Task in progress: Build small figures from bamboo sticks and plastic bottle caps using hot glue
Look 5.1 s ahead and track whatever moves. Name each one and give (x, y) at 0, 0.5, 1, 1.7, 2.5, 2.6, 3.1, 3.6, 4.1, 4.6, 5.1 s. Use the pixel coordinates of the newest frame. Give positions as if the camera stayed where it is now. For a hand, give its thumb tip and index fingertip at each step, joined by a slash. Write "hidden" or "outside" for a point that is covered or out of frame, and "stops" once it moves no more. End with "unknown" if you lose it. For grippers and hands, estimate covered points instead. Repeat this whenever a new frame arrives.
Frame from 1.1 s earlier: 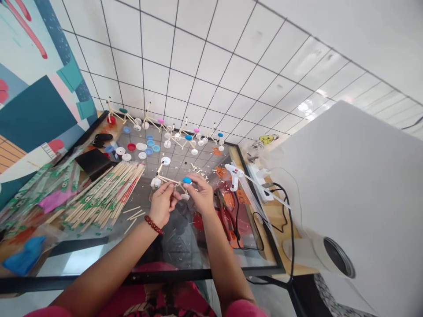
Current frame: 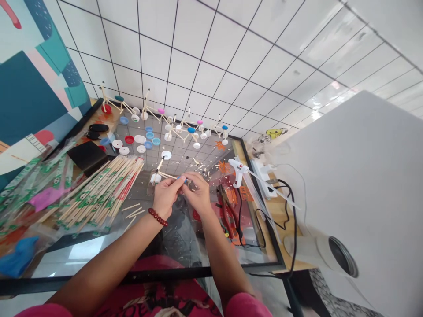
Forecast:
left hand: (188, 173)/(180, 187) (189, 174)/(180, 187) (176, 172)/(176, 182) (178, 177)/(176, 184) (182, 188)/(180, 184) (184, 193)/(181, 186) (190, 194)/(185, 175) (185, 194)/(185, 181) (182, 189)/(182, 176) (184, 180)/(183, 175) (186, 178)/(183, 175)
right hand: (182, 183)/(179, 178) (181, 184)/(179, 177) (177, 185)/(179, 174) (177, 180)/(177, 176) (185, 181)/(182, 173) (184, 182)/(183, 171) (181, 180)/(179, 169) stops

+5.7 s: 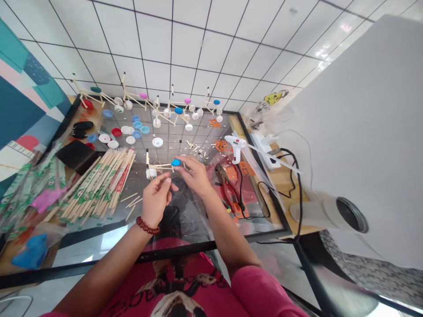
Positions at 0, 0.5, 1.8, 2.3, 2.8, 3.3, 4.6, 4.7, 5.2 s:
left hand: (176, 176)/(171, 174) (169, 162)/(170, 169) (173, 161)/(169, 169) (173, 162)/(169, 170) (173, 162)/(169, 170) (173, 161)/(169, 170) (166, 159)/(169, 163) stops
right hand: (173, 166)/(169, 158) (171, 168)/(169, 158) (170, 175)/(168, 160) (174, 176)/(176, 155) (171, 177)/(171, 160) (171, 177)/(171, 159) (168, 168)/(169, 159) (169, 166)/(169, 159) (168, 178)/(173, 156)

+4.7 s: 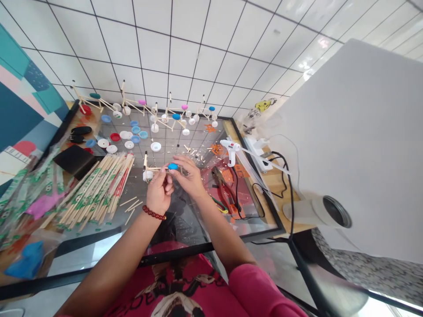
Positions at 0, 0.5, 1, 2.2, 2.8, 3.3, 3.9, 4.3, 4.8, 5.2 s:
left hand: (166, 164)/(169, 168) (167, 163)/(168, 165) (168, 163)/(169, 165) (169, 164)/(169, 168) (168, 165)/(166, 175) (169, 160)/(169, 167) (170, 175)/(168, 162) (168, 171)/(170, 165) stops
right hand: (168, 169)/(167, 163) (167, 181)/(172, 159) (157, 191)/(173, 162) (168, 172)/(167, 163) (166, 172)/(165, 167) (172, 173)/(170, 165) stops

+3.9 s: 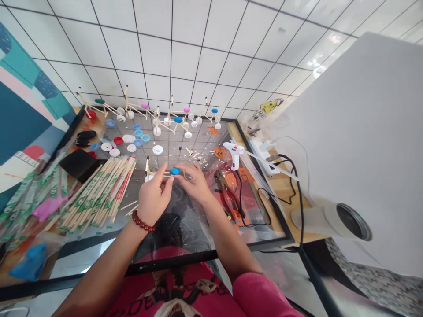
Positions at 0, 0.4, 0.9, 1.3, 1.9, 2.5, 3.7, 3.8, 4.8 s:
left hand: (171, 179)/(169, 166) (169, 175)/(171, 168) (167, 175)/(172, 171) (167, 175)/(173, 171) (163, 177)/(166, 169) (168, 184)/(169, 172) (163, 189)/(162, 172) (159, 193)/(160, 181) (163, 183)/(167, 175)
right hand: (173, 175)/(170, 168) (172, 176)/(167, 166) (173, 175)/(167, 167) (172, 176)/(168, 170) (170, 177)/(168, 171) (171, 176)/(167, 170) (166, 181)/(169, 164) (171, 183)/(175, 165) (172, 176)/(169, 170)

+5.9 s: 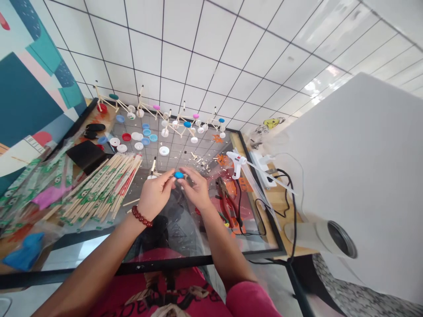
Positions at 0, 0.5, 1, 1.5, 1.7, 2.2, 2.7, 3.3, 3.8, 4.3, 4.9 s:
left hand: (173, 179)/(178, 172) (173, 177)/(180, 173) (173, 176)/(179, 174) (172, 178)/(178, 174) (171, 178)/(178, 174) (167, 180)/(172, 173) (171, 188)/(174, 177) (179, 194)/(180, 175) (169, 194)/(170, 186) (169, 188)/(177, 180) (164, 193)/(168, 184)

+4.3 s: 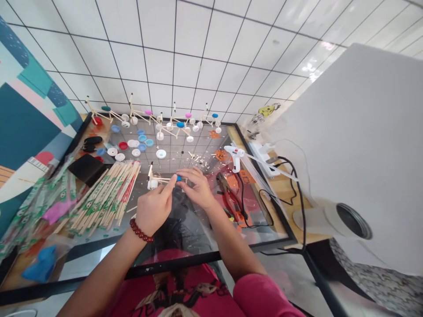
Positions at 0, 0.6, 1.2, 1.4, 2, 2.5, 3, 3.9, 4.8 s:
left hand: (168, 191)/(176, 182) (165, 196)/(167, 187) (158, 188)/(152, 171) (167, 190)/(159, 170) (168, 184)/(166, 174) (168, 182)/(167, 177) (159, 205)/(155, 188) (186, 184)/(180, 171) (181, 184)/(184, 178)
right hand: (175, 183)/(173, 176) (172, 184)/(172, 173) (181, 180)/(179, 174) (182, 181)/(182, 168) (178, 179)/(176, 172) (179, 188)/(177, 170) (182, 184)/(183, 165) (188, 179)/(181, 171) (186, 184)/(179, 177)

